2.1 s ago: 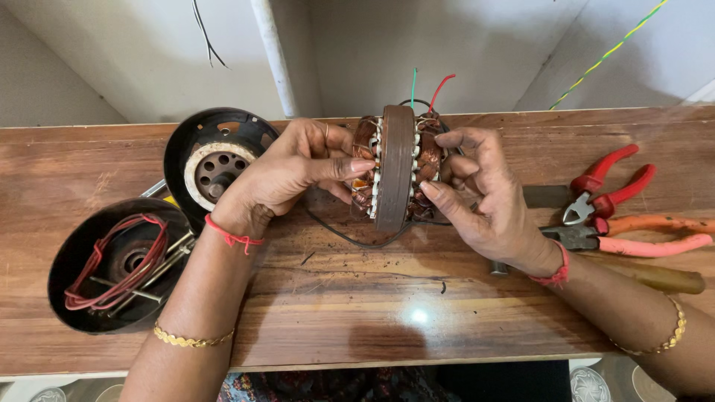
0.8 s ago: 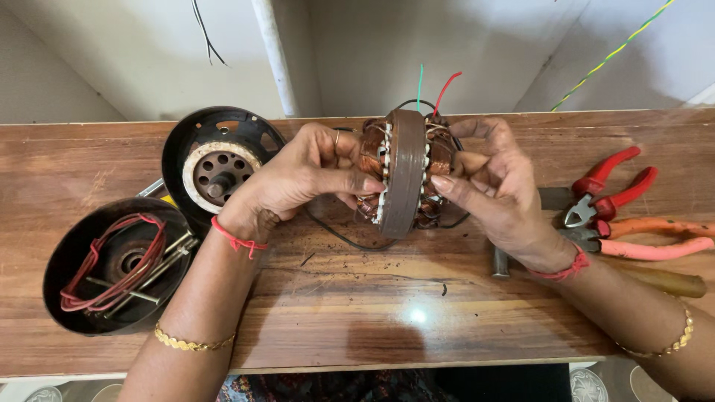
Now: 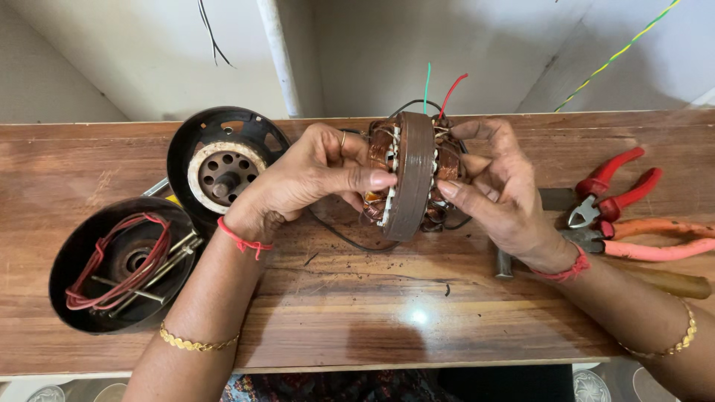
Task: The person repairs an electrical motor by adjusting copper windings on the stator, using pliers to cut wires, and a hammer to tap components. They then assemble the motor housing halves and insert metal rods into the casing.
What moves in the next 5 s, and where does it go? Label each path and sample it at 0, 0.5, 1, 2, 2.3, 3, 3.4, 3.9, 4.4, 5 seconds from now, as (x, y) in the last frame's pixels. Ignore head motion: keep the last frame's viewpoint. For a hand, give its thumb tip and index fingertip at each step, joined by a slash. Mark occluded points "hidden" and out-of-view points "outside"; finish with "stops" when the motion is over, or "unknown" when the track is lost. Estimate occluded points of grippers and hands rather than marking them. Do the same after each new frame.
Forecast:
copper-wound motor stator: (412, 175) (404, 171) (403, 170) (401, 161) (399, 160) (405, 163) (406, 164) (404, 165) (405, 160) (396, 155)
left hand: (385, 178)/(380, 184) (379, 157)/(373, 171) (378, 158)/(374, 166) (382, 176)/(393, 123) (399, 197)/(388, 103) (389, 184)/(388, 100) (386, 171)/(393, 103) (399, 159)/(386, 90) (386, 135)/(373, 101) (374, 123)/(368, 103)
right hand: (449, 183)/(459, 133) (451, 180)/(452, 129) (449, 183)/(458, 130) (443, 177)/(459, 133) (429, 195)/(462, 136) (443, 180)/(464, 130) (456, 166)/(452, 150) (457, 162)/(452, 151) (515, 153)/(520, 133) (537, 223)/(532, 188)

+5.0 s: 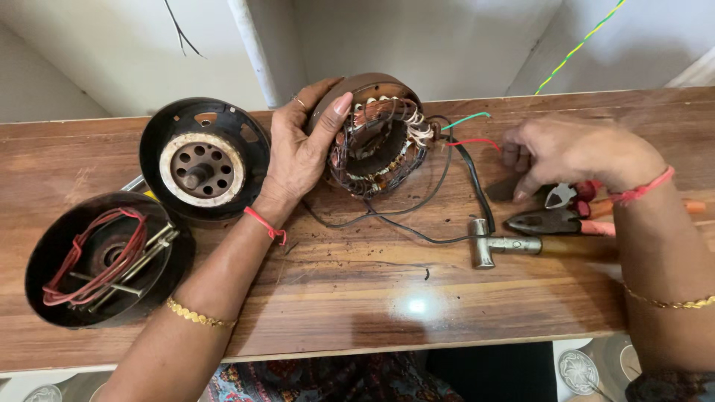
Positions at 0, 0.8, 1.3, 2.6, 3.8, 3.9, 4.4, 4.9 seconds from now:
red-handled cutting pliers: (574, 190) (562, 175) (556, 166) stops
right hand: (519, 199)/(513, 165) (536, 149)/(558, 145) (573, 179)/(555, 137) (523, 115)/(511, 101) (541, 147)/(516, 109) (527, 161)/(503, 129) (544, 116)/(544, 111) (550, 111)/(552, 108)

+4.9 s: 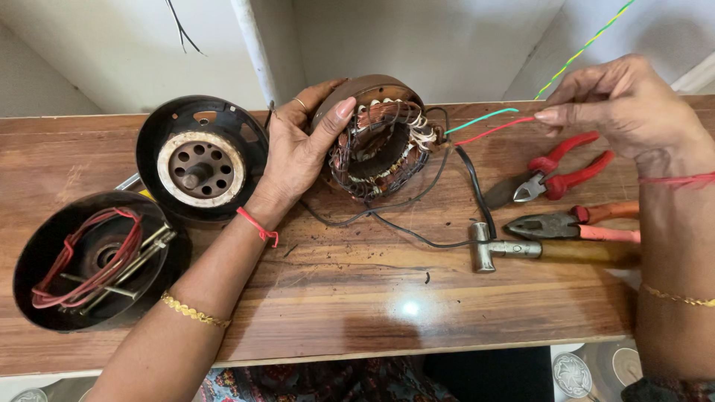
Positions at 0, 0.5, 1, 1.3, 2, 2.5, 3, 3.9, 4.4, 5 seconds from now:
red-handled cutting pliers: (553, 173) (553, 173) (553, 173) (553, 173) (553, 173) (554, 164) (451, 224) (382, 193) (386, 195) (589, 183)
left hand: (350, 108)/(347, 85) (348, 107)/(348, 83) (351, 109)/(347, 84) (351, 110)/(349, 86) (358, 116)/(354, 88) (350, 111)/(348, 87) (362, 110)/(354, 81) (367, 117)/(355, 89) stops
right hand: (549, 118)/(551, 115) (549, 122)/(546, 129) (522, 144)/(533, 153) (531, 117)/(522, 116) (536, 146)/(536, 126) (583, 186)/(560, 131) (488, 246)/(486, 199) (428, 227)/(416, 177) (435, 229)/(419, 175) (606, 204)/(605, 179)

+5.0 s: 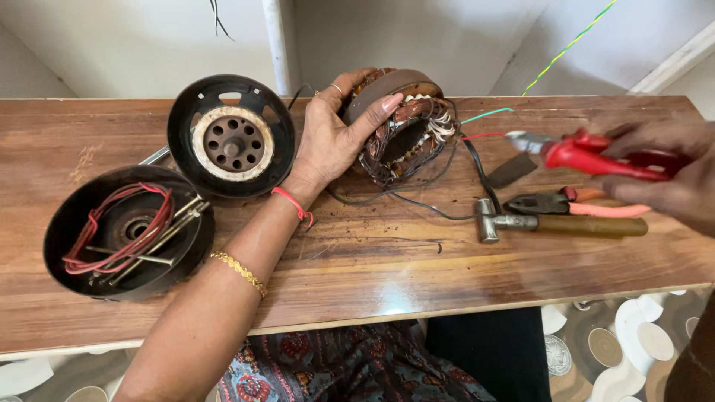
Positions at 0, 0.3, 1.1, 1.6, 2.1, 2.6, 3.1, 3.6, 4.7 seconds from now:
wooden-handled hammer: (561, 224) (561, 224) (560, 251) (495, 232) (466, 210) (458, 209) (455, 210) (458, 203) (462, 213)
right hand: (594, 184)/(592, 163) (580, 178)/(601, 151) (561, 270)/(563, 243) (489, 219)/(471, 204) (452, 196)/(436, 166) (441, 198)/(424, 169) (439, 194)/(422, 163) (451, 201)/(433, 169) (447, 195)/(432, 174)

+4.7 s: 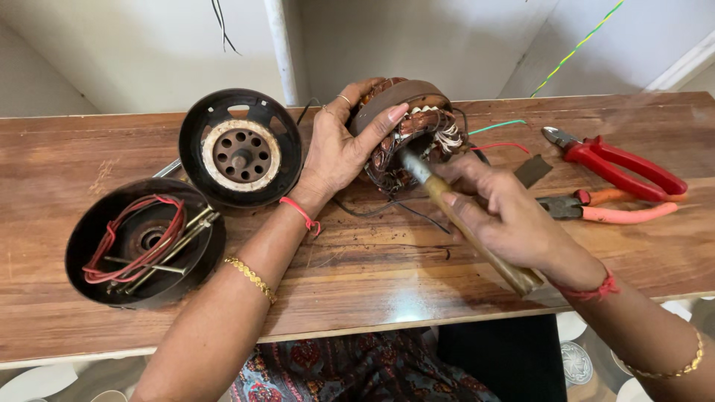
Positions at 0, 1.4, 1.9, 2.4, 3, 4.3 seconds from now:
copper-wound motor stator: (408, 133) (393, 141) (410, 141) (406, 138) (403, 138) (406, 148)
left hand: (401, 115)/(387, 86) (423, 98)/(387, 99) (456, 96)/(406, 94) (447, 97)/(401, 99) (447, 100)/(397, 97) (434, 93)/(397, 116)
right hand: (449, 196)/(434, 175) (437, 205)/(423, 179) (444, 207)/(430, 175) (443, 208)/(434, 182) stops

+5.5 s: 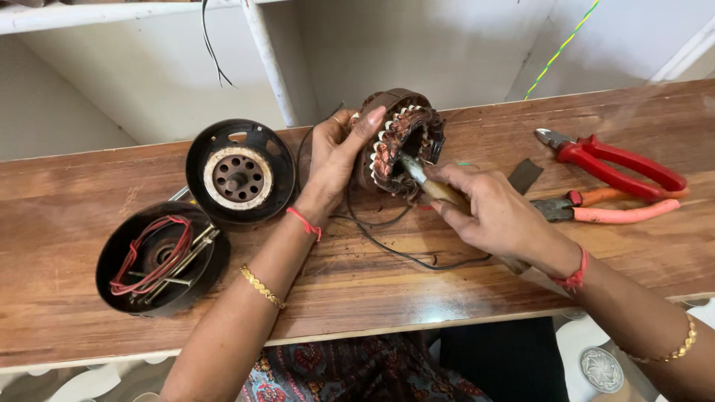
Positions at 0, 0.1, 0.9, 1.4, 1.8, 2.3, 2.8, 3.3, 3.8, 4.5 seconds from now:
copper-wound motor stator: (398, 142) (397, 143) (383, 155) stops
wooden-handled hammer: (456, 205) (457, 209) (447, 220) (440, 211) (442, 205) (443, 199) (442, 210) (450, 219) (439, 230) (432, 234)
left hand: (377, 106)/(384, 113) (388, 106)/(377, 125) (402, 109)/(381, 125) (398, 107)/(379, 122) (393, 103)/(384, 116) (395, 108)/(379, 122) (394, 110)/(381, 122) (392, 110)/(377, 123) (385, 108)/(368, 126) (386, 111)/(377, 120)
right hand: (437, 207)/(426, 173) (432, 205)/(421, 176) (423, 217)/(414, 184) (434, 226)/(412, 186) (443, 219)/(410, 180) (448, 213)/(415, 176) (437, 217)/(416, 184) (430, 209)/(413, 192) (436, 199)/(410, 204) (429, 206)/(405, 205)

